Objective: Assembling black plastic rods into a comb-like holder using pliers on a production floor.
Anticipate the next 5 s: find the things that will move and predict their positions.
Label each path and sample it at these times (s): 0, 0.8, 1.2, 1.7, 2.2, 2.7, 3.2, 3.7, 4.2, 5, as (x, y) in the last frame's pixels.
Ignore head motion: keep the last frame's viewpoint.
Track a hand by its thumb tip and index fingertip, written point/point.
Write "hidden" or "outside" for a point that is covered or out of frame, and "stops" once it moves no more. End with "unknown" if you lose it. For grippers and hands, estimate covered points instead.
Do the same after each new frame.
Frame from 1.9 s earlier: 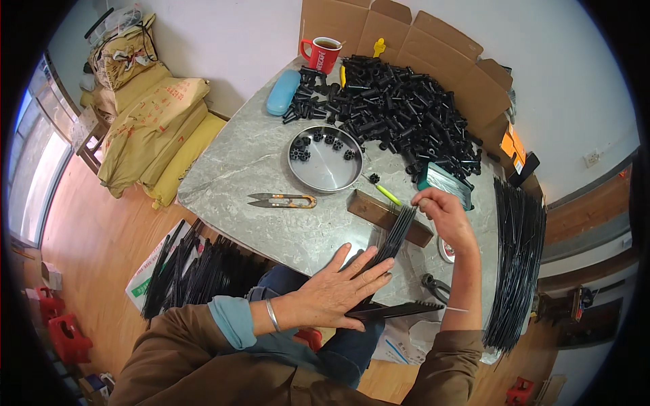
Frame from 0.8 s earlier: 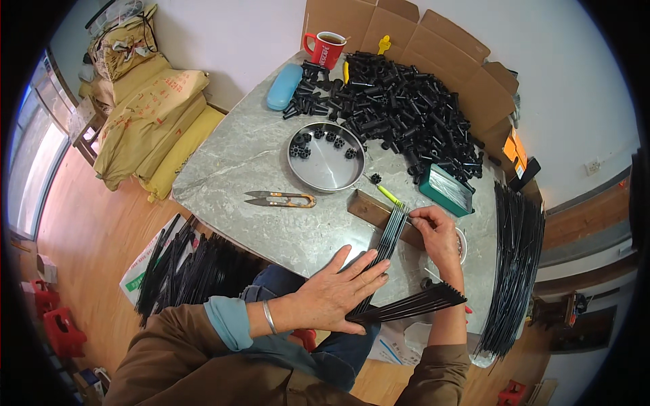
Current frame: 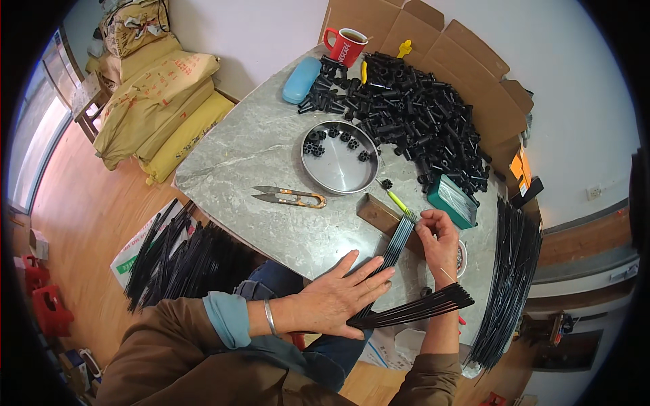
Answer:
thin metal wire: hidden hidden hidden hidden (448, 194) (437, 213) (422, 236) stops
right hand: (418, 226)/(423, 218) (426, 232)/(425, 226) (421, 225)/(421, 218) (427, 233)/(427, 228) (452, 200)/(456, 198) (460, 215)/(459, 210) (437, 247)/(432, 238) stops

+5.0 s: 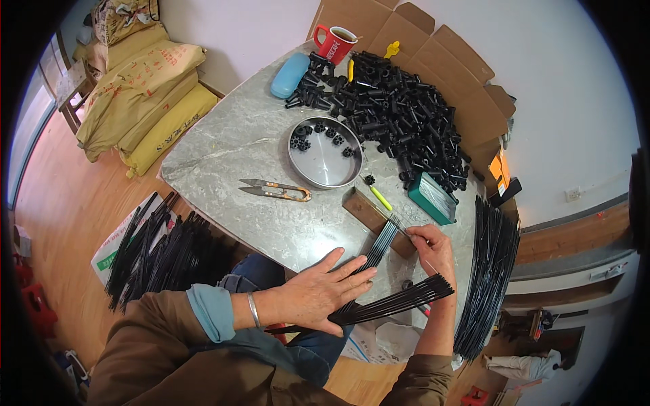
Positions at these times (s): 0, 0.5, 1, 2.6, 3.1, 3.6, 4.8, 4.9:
bundle of black umbrella ribs: (372, 257) (373, 257) (370, 258) (271, 346) (371, 303) (330, 317) (314, 380) (314, 378)
thin metal wire: (401, 229) (398, 223) hidden hidden hidden hidden (366, 358) (366, 356)
right hand: (415, 238)/(411, 232) (412, 232)/(409, 226) (415, 220)/(418, 213) (280, 359)/(282, 348) (276, 319)/(275, 309) (278, 359)/(273, 349) (387, 353)/(378, 355) (401, 351)/(384, 351)

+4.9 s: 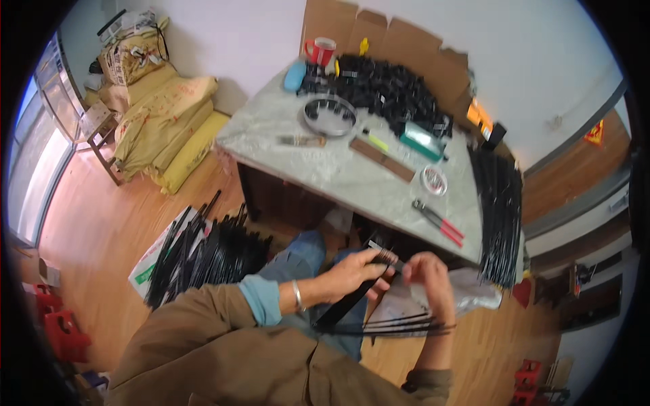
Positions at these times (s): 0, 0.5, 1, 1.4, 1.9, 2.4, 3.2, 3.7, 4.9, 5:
bundle of black umbrella ribs: (353, 294) (355, 289) (358, 276) (358, 274) (356, 276) (354, 279) (334, 283) stops
black plastic runner sleeve: hidden hidden hidden (386, 71) (367, 110) (394, 148) (344, 213) stops
thin metal wire: (396, 264) (395, 262) (392, 256) (390, 254) hidden hidden (375, 247) stops
left hand: (385, 268)/(395, 263) (378, 244)/(384, 222) (389, 106)/(385, 103) (392, 81)/(392, 79) (367, 114)/(365, 105) (397, 162)/(392, 161) (359, 223)/(361, 221) stops
right hand: (426, 256)/(412, 264) (365, 264)/(356, 256) (364, 256)/(356, 252) (363, 255)/(355, 251) (365, 255)/(356, 252) (371, 253)/(365, 253) (352, 254)/(344, 250) (354, 252)/(347, 251) stops

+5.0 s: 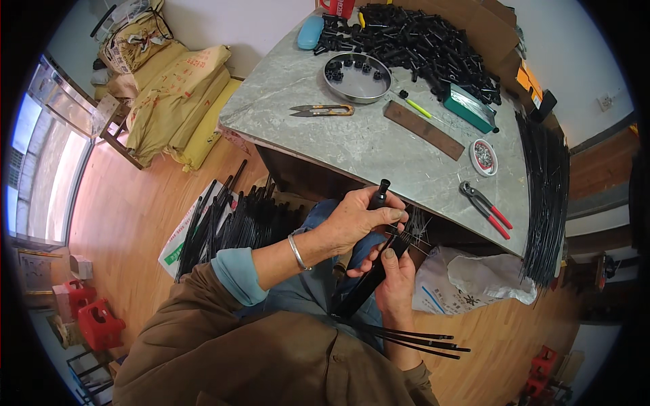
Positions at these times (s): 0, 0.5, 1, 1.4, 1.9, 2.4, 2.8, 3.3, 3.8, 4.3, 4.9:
black plastic runner sleeve: (379, 197) (377, 192) (361, 214) (362, 215) (363, 215) (356, 223) (359, 220) (358, 223) (366, 224) (409, 207) (405, 204)
thin metal wire: (413, 241) (414, 239) (405, 235) (401, 233) (397, 229) (396, 232) (399, 232) (404, 237) (409, 242) (409, 239) (407, 237)
left hand: (400, 214)/(399, 209) (397, 212)/(398, 209) (381, 232)/(381, 221) (379, 235)/(383, 223) (379, 229)/(381, 224) (376, 230)/(377, 226) (378, 227)/(380, 224) (379, 231)/(378, 227) (387, 235)/(385, 234) (420, 181)/(418, 212) (417, 211)/(418, 210)
right hand: (389, 248)/(379, 248) (384, 247)/(378, 247) (378, 247)/(374, 243) (378, 248)/(367, 250) (371, 249)/(358, 252) (369, 249)/(360, 250) (369, 250)/(360, 252) (374, 249)/(363, 247) (379, 248)/(381, 237) (382, 246)/(386, 236) (385, 244)/(384, 241)

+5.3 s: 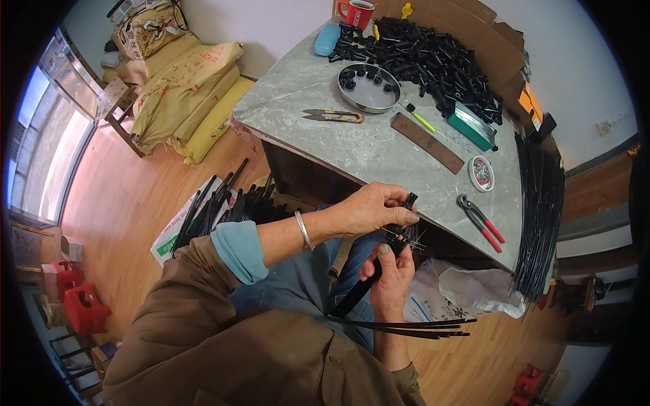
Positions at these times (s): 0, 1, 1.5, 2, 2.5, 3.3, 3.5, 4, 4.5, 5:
bundle of black umbrella ribs: (360, 289) (364, 281) (368, 284) (373, 282) (364, 264) (364, 272) stops
black plastic runner sleeve: (405, 210) (398, 215) (404, 229) (410, 219) (411, 210) (402, 215) (402, 212) (400, 210) (399, 211) (398, 217)
thin metal wire: (405, 241) (403, 241) (387, 241) hidden hidden (406, 237) (406, 234) (402, 235) (398, 236) (402, 240)
left hand: (416, 219)/(414, 215) (388, 246)/(393, 228) (389, 252)/(397, 241) (378, 250)/(401, 212) (401, 230)/(402, 214) (390, 240)/(392, 221) (389, 237)/(393, 217) (393, 233)/(394, 221) (394, 234)/(396, 219) (394, 241)/(395, 225)
right hand: (385, 244)/(384, 243) (377, 250)/(377, 244) (383, 262)/(370, 253) (393, 245)/(388, 242) (388, 232)/(398, 221) (378, 246)/(378, 250) (379, 243)/(379, 246) (374, 239)/(378, 250) (380, 243)/(380, 250) (381, 248)/(376, 253)

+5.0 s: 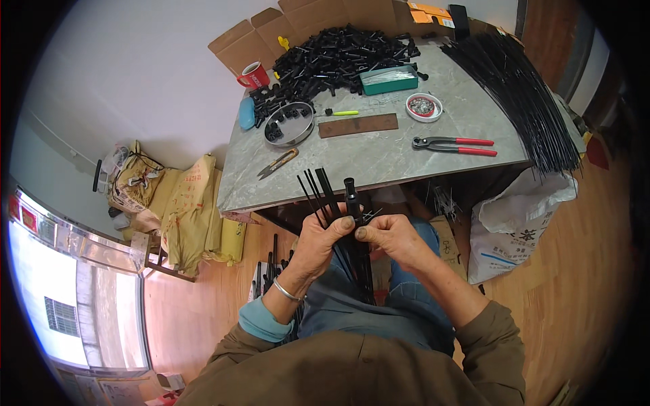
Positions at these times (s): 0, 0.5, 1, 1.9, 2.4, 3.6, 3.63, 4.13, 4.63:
black plastic runner sleeve: (351, 200) (363, 195) (362, 196) (362, 188) (363, 188) (361, 199) (362, 198) (353, 189) (357, 188)
left hand: (354, 220)/(356, 207) (357, 210)/(370, 204) (353, 211)/(367, 206) (362, 208)/(366, 199) (363, 210)/(363, 200) (351, 215)/(371, 215) (353, 215)/(373, 216) (354, 205)/(366, 205) (358, 205)/(370, 208)
right hand: (355, 232)/(364, 239) (359, 229)/(371, 221) (358, 231)/(375, 225) (364, 226)/(370, 230) (364, 226)/(371, 233) (360, 234)/(361, 216) (361, 235)/(362, 217) (366, 220)/(374, 204) (387, 211)/(388, 216)

